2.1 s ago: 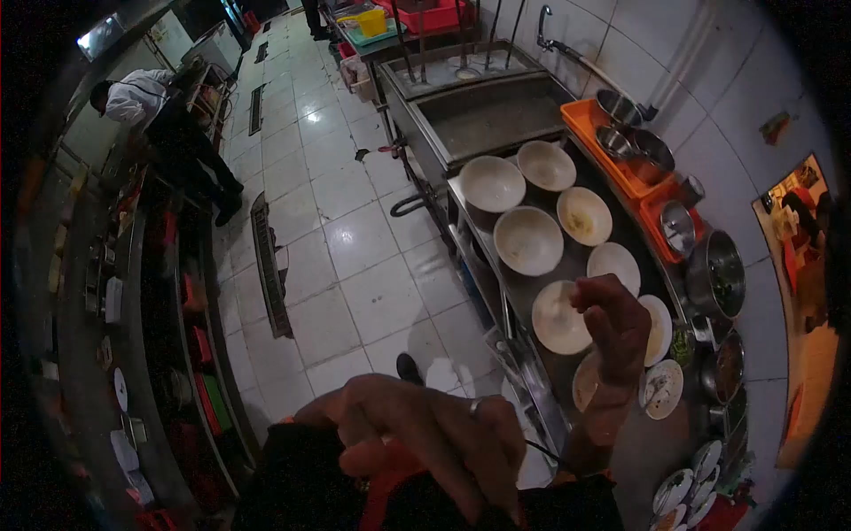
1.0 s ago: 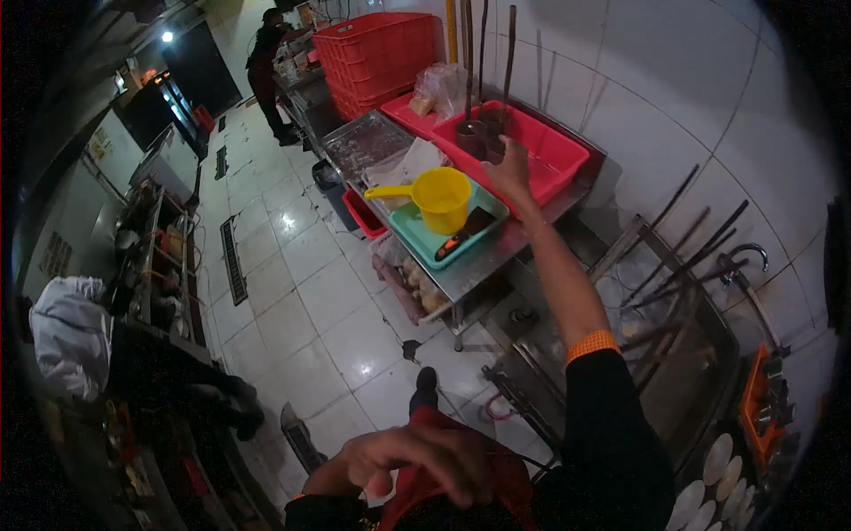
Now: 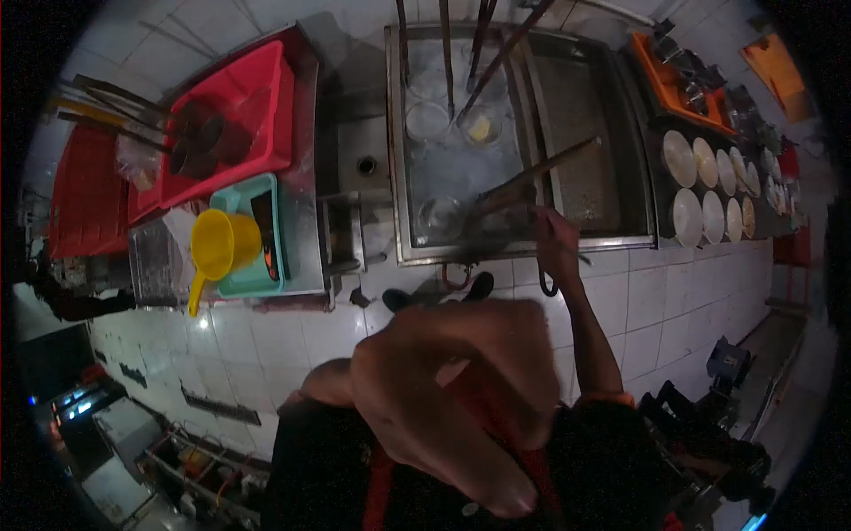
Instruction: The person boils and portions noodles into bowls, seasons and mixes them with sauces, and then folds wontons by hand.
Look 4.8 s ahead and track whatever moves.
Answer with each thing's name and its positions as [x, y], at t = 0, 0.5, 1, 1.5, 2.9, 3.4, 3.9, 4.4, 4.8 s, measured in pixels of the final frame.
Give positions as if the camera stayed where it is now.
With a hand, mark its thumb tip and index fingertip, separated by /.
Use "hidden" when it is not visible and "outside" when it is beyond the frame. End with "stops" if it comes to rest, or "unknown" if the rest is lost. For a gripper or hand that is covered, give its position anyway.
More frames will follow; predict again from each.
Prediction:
long metal chopsticks: [492, 225] [593, 232] [559, 241] [518, 255] [649, 330] [283, 104] hidden hidden hidden
pair of long-handled noodle strainers: [455, 219] [503, 215] [480, 213] [477, 209] [486, 188] [461, 224] [472, 227] [444, 198] [460, 154]
left hand: [390, 501]/[431, 470] [579, 182]/[561, 184] [567, 163]/[543, 180] [566, 158]/[540, 167] [572, 277]/[525, 284] [481, 351]/[441, 339] [560, 399]/[529, 385] [526, 433]/[520, 417] [494, 399]/[485, 392]
right hand: [544, 220]/[538, 208] [545, 209]/[545, 199] [537, 217]/[534, 209] [492, 225]/[490, 219] [665, 316]/[660, 309] [249, 112]/[256, 102] [422, 170]/[452, 157] [488, 280]/[496, 282] [559, 253]/[568, 266]

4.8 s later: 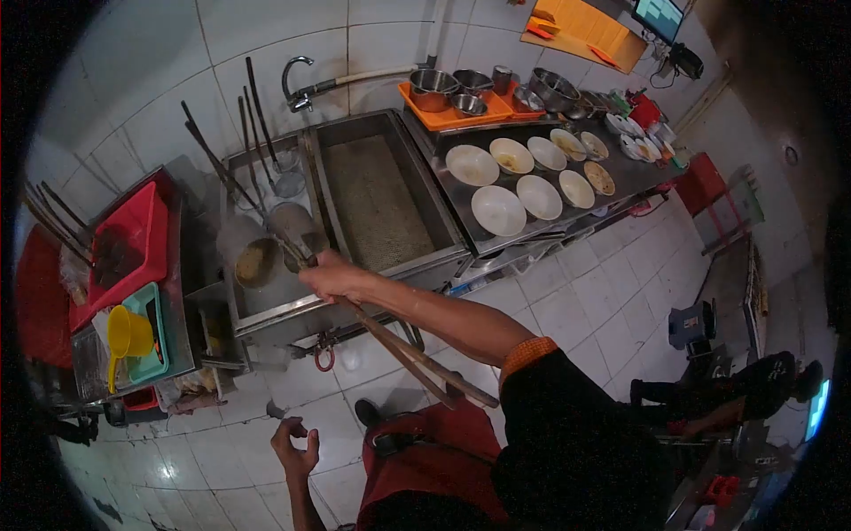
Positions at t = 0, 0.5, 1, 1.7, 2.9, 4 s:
pair of long-handled noodle strainers: [274, 244] [522, 162] [516, 169] [110, 146] hidden hidden
white bowl: [539, 198] [539, 198] [539, 198] [539, 198] [539, 198] [528, 142]
left hand: [314, 428]/[299, 420] [437, 390]/[420, 383] [402, 448]/[391, 450] [189, 447]/[187, 450] [234, 326]/[269, 342] [652, 142]/[643, 136]
right hand: [301, 276]/[313, 284] [539, 212]/[543, 215] [524, 219]/[528, 214] [156, 139]/[149, 121] [290, 333]/[299, 293] [546, 152]/[544, 138]

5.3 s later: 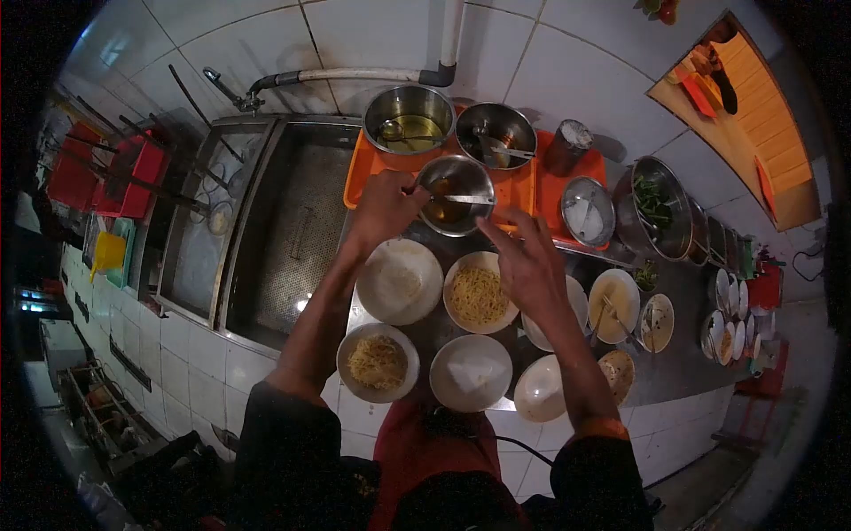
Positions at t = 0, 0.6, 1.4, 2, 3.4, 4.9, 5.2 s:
small steel sauce bowl: [453, 195] [460, 273] [452, 190] stops
small metal sauce spoon: [467, 199] [486, 288] [473, 195] [458, 184] stops
steel pot of dark sauce: [496, 137] [496, 137] [496, 137] [496, 137] [514, 151] [498, 139] [498, 139]
metal sauce spoon: [512, 151] [512, 151] [501, 144] [494, 139] [537, 153] [530, 159] [503, 156]
left hand: [423, 194]/[414, 198] [444, 271]/[434, 270] [419, 189]/[411, 197] [428, 176]/[419, 188] [518, 116]/[519, 108] [462, 177]/[457, 175] [444, 290]/[441, 293]
right hand: [505, 252]/[491, 225] [504, 294]/[502, 290] [506, 166]/[506, 161] [515, 148]/[522, 146] [555, 159]/[557, 155] [566, 176]/[566, 178] [544, 161]/[545, 155]

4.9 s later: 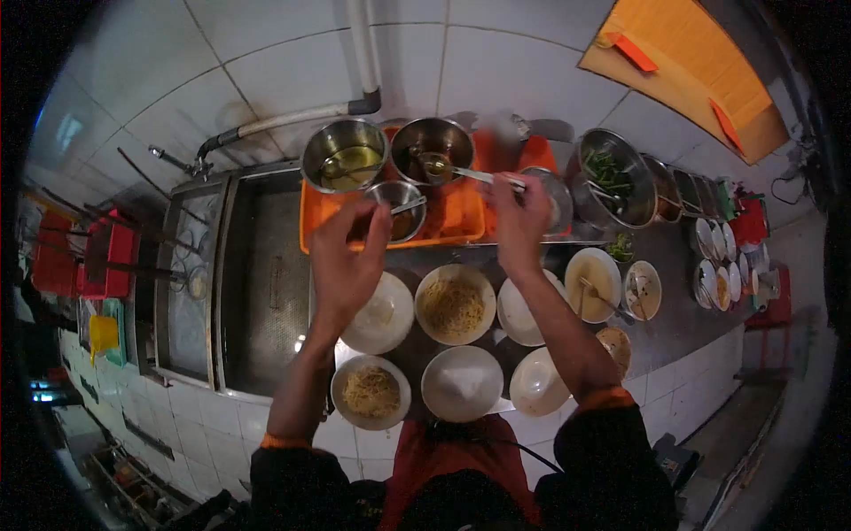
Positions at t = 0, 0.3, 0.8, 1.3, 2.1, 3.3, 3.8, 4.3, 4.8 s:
cream mixing bowl: [455, 304] [455, 304] [456, 304] [460, 296] [479, 297] [636, 321] [692, 344] [715, 326] [723, 291]
metal sauce spoon: [459, 170] [438, 171] [438, 171] [438, 171] hidden hidden hidden hidden hidden
metal fork: hidden hidden [584, 303] [584, 303] [578, 304] [667, 326] [722, 347] [730, 327] [731, 290]
left hand: [387, 211]/[385, 208] [412, 313]/[411, 315] [429, 335]/[424, 342] [434, 315]/[435, 307] [442, 312]/[442, 299] [626, 314]/[622, 306] [695, 329]/[686, 327] [716, 307]/[711, 311] [727, 275]/[717, 276]
right hand: [500, 176]/[502, 178] [481, 164]/[481, 158] [569, 224]/[567, 222] [554, 214]/[549, 210] [583, 293]/[591, 295] [674, 340]/[674, 332] [730, 360]/[730, 355] [742, 331]/[741, 328] [737, 289]/[736, 287]

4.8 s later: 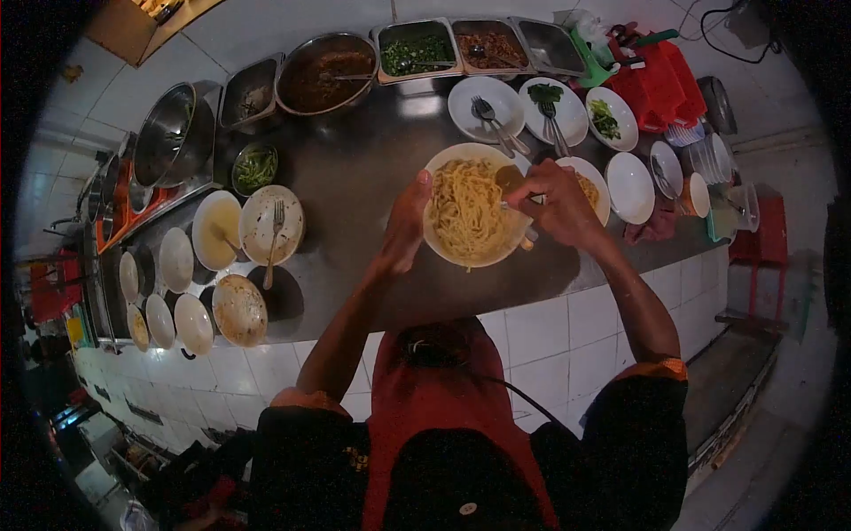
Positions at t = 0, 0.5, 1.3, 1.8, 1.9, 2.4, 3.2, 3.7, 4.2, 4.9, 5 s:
white bowl: [138, 328] [138, 328] [138, 328] [138, 328] [138, 328] [138, 328] [138, 328] [140, 330] [108, 313] [82, 241] [79, 241]
cream mixing bowl: [475, 206] [473, 202] [523, 141] [394, 186] [288, 227] [143, 255] stops
metal fork: [505, 203] [520, 165] [534, 189] [521, 189] [518, 190] [219, 235] [210, 230] [165, 257] hidden hidden hidden
small metal oil ladle: [99, 207] [99, 207] [99, 207] [99, 207] [99, 207] [99, 207] [99, 207] [99, 207] [97, 208] [72, 221] [70, 230]
left hand: [420, 170]/[449, 176] [416, 174]/[442, 173] [523, 173]/[507, 117] [328, 221]/[332, 182] [229, 274]/[249, 235] [134, 270]/[142, 261] [128, 300]/[128, 298] [139, 342]/[143, 335] [102, 324]/[111, 315] [74, 252]/[85, 241] [71, 251]/[81, 239]
right hand: [526, 200]/[519, 194] [553, 175]/[548, 172] [556, 203]/[547, 190] [590, 195]/[580, 182] [566, 203]/[559, 192] [239, 243]/[240, 235] [226, 244]/[228, 233] [162, 235]/[166, 224] [101, 204]/[103, 199] [77, 212]/[80, 213] [75, 221]/[77, 221]

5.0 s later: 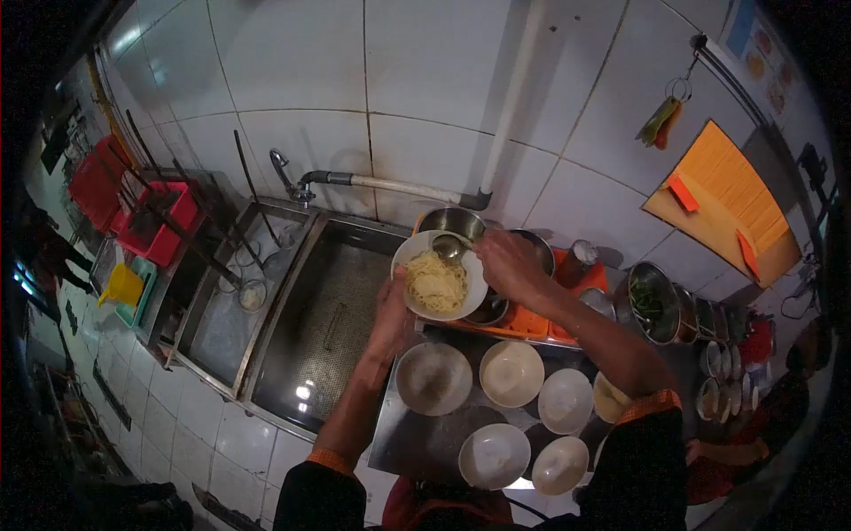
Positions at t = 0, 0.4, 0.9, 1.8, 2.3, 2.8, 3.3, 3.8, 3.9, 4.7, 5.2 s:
white bowl: [439, 276] [416, 333] [412, 451] [421, 453] stops
steel pot of dark sauce: [531, 252] [531, 252] [523, 257] [495, 373] [425, 418] [395, 424] [407, 438] [411, 437] [410, 437] [367, 419] [522, 356]
metal sauce spoon: hidden hidden [525, 278] [475, 365] [436, 413] [456, 444] [444, 442] [443, 440] [442, 439] [439, 437] [499, 365]
left hand: [401, 269]/[418, 268] [375, 330]/[388, 323] [378, 450]/[385, 445] [484, 400]/[462, 378] [408, 441]/[381, 413] [379, 436]/[349, 399] [393, 453]/[367, 415] [396, 454]/[371, 417] [398, 454]/[371, 417] [349, 434]/[327, 410] [503, 367]/[500, 359]
right hand: [488, 252]/[490, 257] [472, 231]/[475, 238] [540, 246]/[541, 234] [530, 339]/[533, 329] [436, 439]/[438, 421] [473, 467]/[470, 459] [459, 463]/[458, 459] [456, 461]/[456, 456] [455, 460]/[456, 457] [461, 470]/[450, 462] [546, 366]/[545, 354]

